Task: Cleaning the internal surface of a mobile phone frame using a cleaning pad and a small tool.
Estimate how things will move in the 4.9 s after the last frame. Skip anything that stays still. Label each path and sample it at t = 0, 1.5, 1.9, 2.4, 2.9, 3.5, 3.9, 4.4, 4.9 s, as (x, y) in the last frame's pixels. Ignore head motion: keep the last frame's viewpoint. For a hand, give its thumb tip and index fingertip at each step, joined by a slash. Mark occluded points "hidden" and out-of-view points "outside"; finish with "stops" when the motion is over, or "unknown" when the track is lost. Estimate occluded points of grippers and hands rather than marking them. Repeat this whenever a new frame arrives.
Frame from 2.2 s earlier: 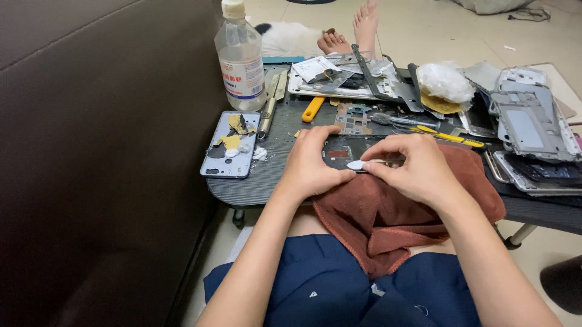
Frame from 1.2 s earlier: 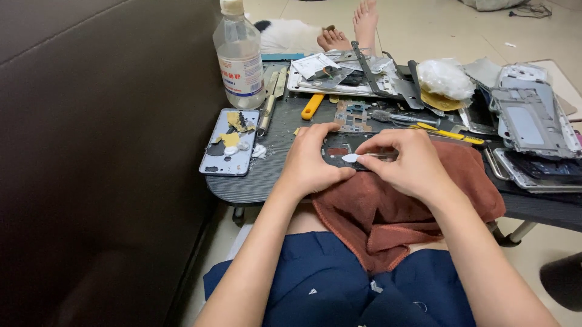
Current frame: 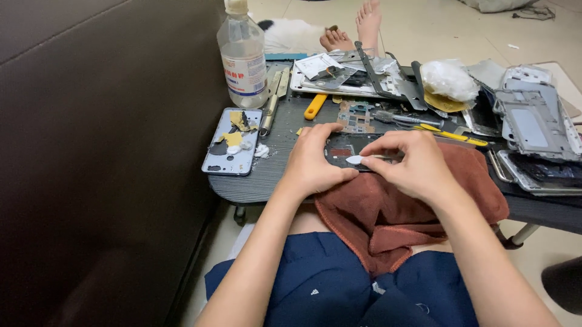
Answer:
small tool with white cleaning pad: (358, 160) (360, 161) (353, 157) (358, 154) (359, 162) (363, 154) (368, 143) (369, 142) (364, 146)
left hand: (352, 176)/(340, 129) (355, 176)/(340, 129) (354, 175)/(340, 130) (354, 176)/(340, 130) (354, 176)/(339, 130) (354, 176)/(340, 129) (356, 178)/(337, 125) (359, 179)/(337, 109) (359, 179)/(342, 114)
right hand: (373, 163)/(365, 156) (373, 164)/(365, 156) (366, 161)/(358, 154) (370, 159)/(364, 151) (373, 165)/(366, 158) (377, 158)/(369, 151) (378, 149)/(374, 141) (374, 123)/(387, 146) (380, 126)/(387, 148)

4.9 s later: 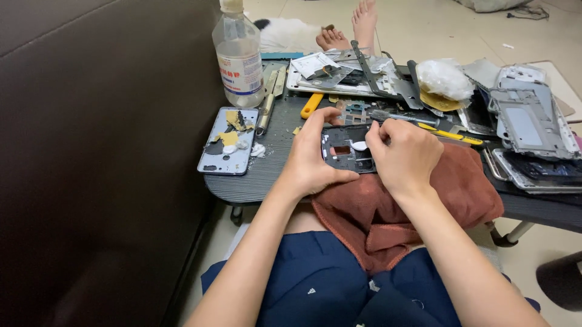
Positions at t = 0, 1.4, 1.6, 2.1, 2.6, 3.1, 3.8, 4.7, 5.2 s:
small tool with white cleaning pad: (362, 145) (362, 145) (361, 147) (361, 147) (360, 147) (359, 148) (361, 147) (357, 154) (356, 155)
right hand: (377, 125)/(385, 147) (377, 123)/(385, 146) (378, 125)/(384, 148) (375, 124)/(383, 147) (375, 123)/(383, 145) (374, 124)/(382, 146) (374, 126)/(382, 147) (366, 130)/(377, 153) (361, 131)/(374, 153)

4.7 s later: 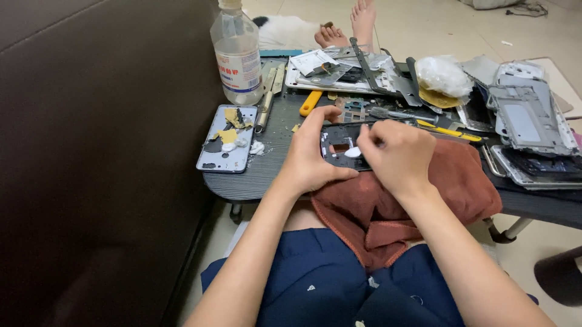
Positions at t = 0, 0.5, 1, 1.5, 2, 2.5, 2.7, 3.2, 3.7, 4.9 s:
small tool with white cleaning pad: (356, 152) (355, 153) (353, 155) (346, 155) (346, 155) (342, 155) (342, 158) (342, 158) (345, 155) (348, 153)
right hand: (365, 127)/(376, 150) (360, 128)/(373, 150) (359, 129)/(373, 151) (356, 125)/(369, 149) (351, 126)/(366, 152) (348, 126)/(363, 149) (348, 125)/(364, 150) (350, 126)/(365, 151) (352, 126)/(368, 150) (355, 124)/(368, 149)

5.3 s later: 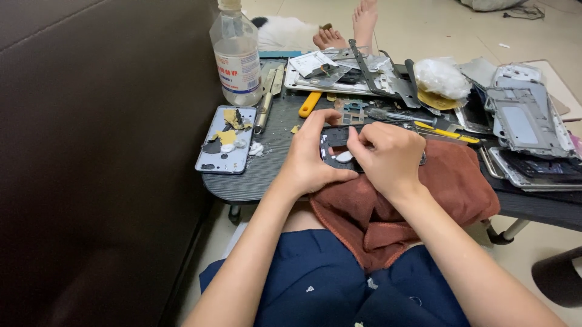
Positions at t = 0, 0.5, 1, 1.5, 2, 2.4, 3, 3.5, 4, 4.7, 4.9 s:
right hand: (353, 125)/(368, 151) (348, 129)/(363, 153) (356, 124)/(368, 152) (355, 125)/(368, 150) (352, 127)/(366, 152) (358, 123)/(370, 148) (356, 124)/(369, 150) (352, 129)/(366, 154) (353, 129)/(366, 152) (347, 134)/(363, 157) (353, 129)/(367, 152)

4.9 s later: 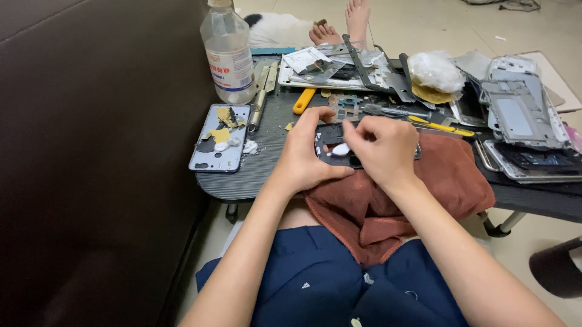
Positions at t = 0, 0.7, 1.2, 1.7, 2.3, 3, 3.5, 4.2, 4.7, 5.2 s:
small tool with white cleaning pad: (343, 149) (332, 152) (331, 156) (333, 156) (335, 155) (335, 155) (335, 156) (342, 150) (333, 158) (334, 156)
right hand: (346, 124)/(361, 148) (333, 147)/(344, 144) (334, 153)/(340, 151) (336, 148)/(340, 148) (338, 145)/(345, 147) (335, 145)/(347, 147) (334, 147)/(346, 148) (340, 134)/(356, 146) (334, 147)/(344, 149) (334, 147)/(343, 150)

